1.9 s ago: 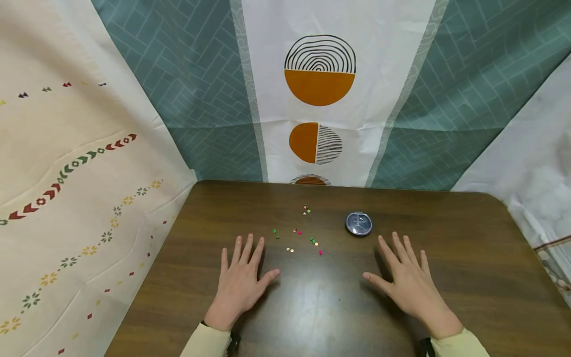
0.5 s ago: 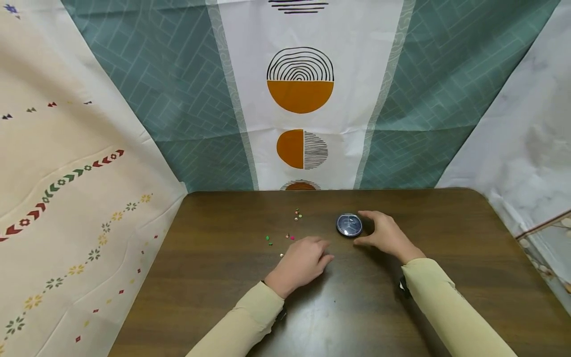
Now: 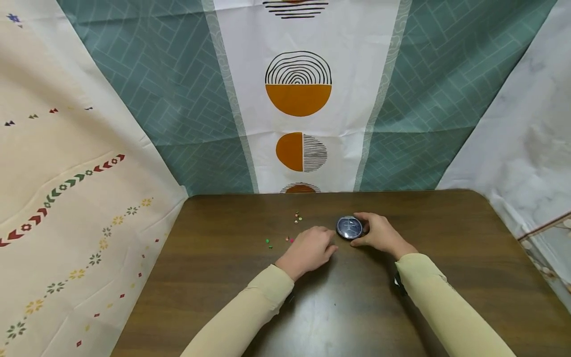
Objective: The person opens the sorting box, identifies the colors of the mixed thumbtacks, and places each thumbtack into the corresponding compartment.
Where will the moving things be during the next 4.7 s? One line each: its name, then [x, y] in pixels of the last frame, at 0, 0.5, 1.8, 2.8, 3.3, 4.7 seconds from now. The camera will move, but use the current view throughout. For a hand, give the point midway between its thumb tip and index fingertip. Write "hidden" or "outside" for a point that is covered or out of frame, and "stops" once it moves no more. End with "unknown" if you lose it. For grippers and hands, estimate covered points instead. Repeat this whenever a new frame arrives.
left hand: [333, 244] [339, 230] [341, 235] [344, 214] [342, 209] [292, 196]

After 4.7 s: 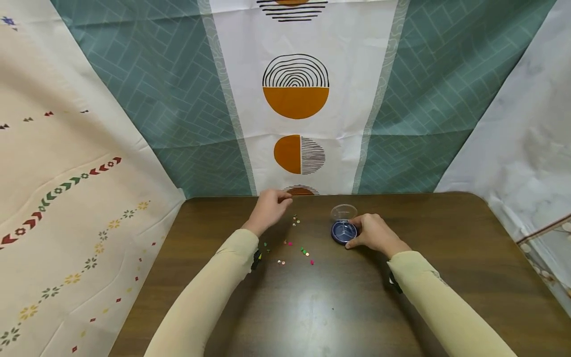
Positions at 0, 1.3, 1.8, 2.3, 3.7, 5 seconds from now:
gold thumbtack: [294, 225] hidden hidden hidden [338, 225] [340, 231]
left hand: [290, 199] [290, 225] [291, 225] [287, 220] [335, 222] [306, 203]

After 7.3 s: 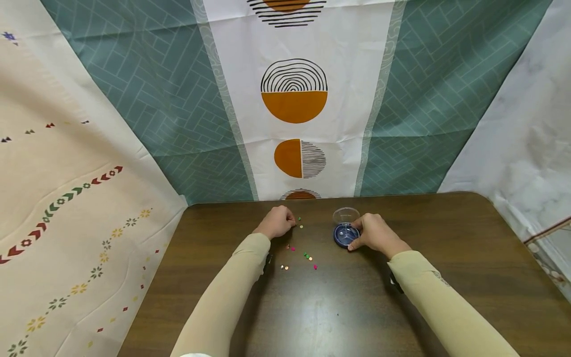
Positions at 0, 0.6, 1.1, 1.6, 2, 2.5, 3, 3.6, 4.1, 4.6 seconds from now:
left hand: [292, 225] [294, 225] [295, 224] [296, 225] [291, 225] [286, 224] [290, 210] [313, 205] [333, 222] [338, 228]

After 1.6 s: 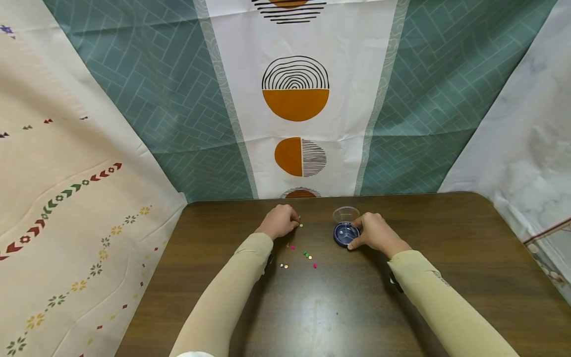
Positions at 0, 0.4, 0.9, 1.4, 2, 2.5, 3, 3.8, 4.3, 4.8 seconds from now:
left hand: [296, 224] [291, 223] [286, 223] [290, 209] [313, 204] [333, 221] [338, 227] [338, 228] [311, 211] [285, 237]

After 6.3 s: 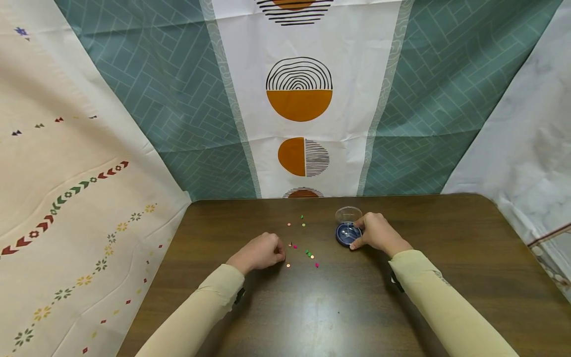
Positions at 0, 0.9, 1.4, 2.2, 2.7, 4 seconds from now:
silver thumbtack: [284, 261] [303, 219] [317, 215] [343, 227] hidden hidden
left hand: [280, 259] [300, 221] [314, 216] [341, 226] [340, 226] [289, 243]

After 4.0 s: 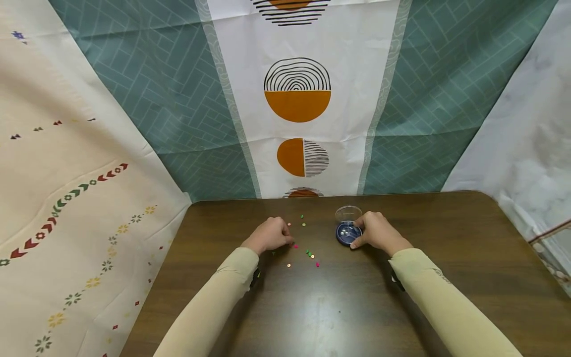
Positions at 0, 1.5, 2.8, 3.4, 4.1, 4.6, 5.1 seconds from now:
gold thumbtack: [292, 244] [287, 241] hidden [284, 239] [295, 223] [306, 208] [323, 208]
left hand: [288, 244] [283, 240] [278, 239] [280, 238] [291, 223] [303, 209] [320, 208]

